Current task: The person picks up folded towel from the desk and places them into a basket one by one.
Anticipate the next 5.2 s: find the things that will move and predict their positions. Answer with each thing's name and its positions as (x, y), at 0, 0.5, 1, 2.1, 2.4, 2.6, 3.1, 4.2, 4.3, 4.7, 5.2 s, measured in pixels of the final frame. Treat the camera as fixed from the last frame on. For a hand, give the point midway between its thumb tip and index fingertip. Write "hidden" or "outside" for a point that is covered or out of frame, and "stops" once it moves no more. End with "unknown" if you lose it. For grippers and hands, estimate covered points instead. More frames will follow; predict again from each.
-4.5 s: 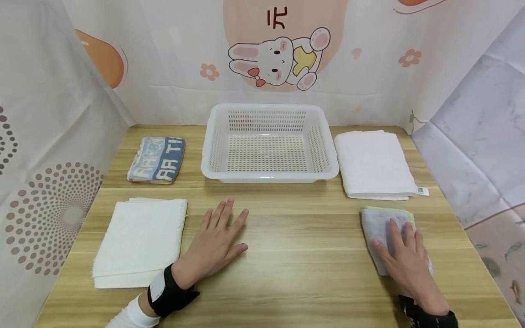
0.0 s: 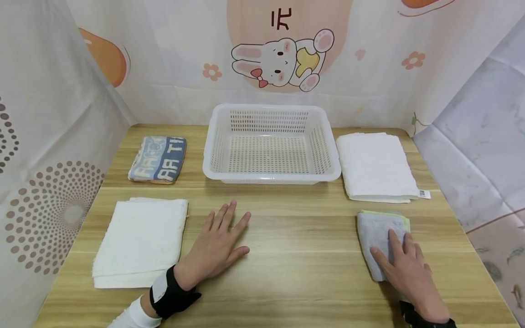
folded gray towel with green trim: (390, 244) (389, 245) hidden (381, 246) (379, 246) (378, 247) (374, 247) (369, 247) (369, 247) stops

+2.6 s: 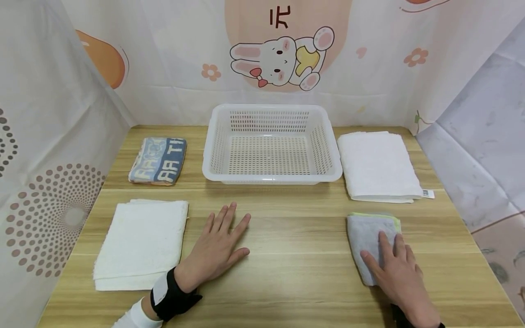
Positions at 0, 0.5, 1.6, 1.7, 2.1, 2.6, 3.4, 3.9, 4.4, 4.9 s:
folded gray towel with green trim: (380, 248) (376, 248) (371, 249) (371, 248) (369, 248) (366, 248) (363, 248) (359, 248) stops

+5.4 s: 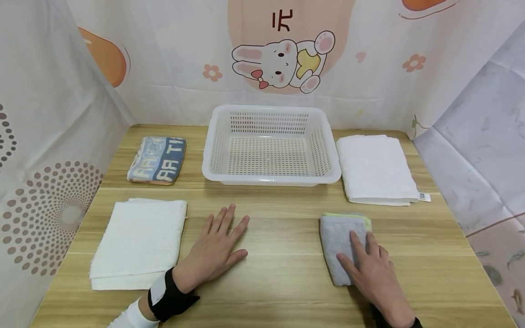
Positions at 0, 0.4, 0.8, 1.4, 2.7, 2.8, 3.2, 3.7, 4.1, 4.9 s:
folded gray towel with green trim: (349, 249) (348, 249) (347, 248) (346, 248) (339, 248) (338, 248) (336, 248) stops

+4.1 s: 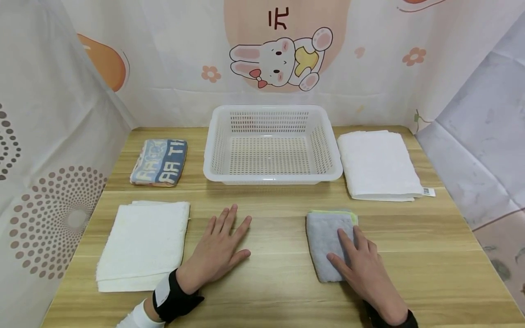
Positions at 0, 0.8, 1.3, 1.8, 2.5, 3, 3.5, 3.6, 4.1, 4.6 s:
folded gray towel with green trim: (336, 245) (334, 245) (333, 245) (330, 245) (327, 245) (324, 244) stops

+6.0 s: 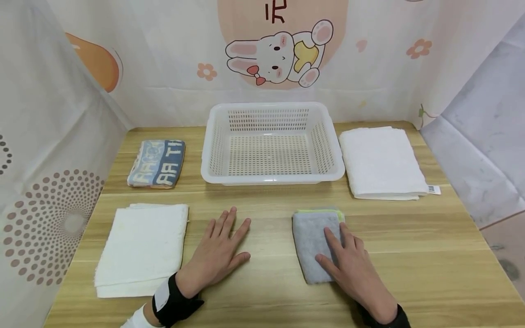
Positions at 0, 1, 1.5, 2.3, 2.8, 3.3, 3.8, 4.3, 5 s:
folded gray towel with green trim: (322, 245) (314, 246) (310, 247) (305, 247) (303, 247) (299, 249) (297, 249) stops

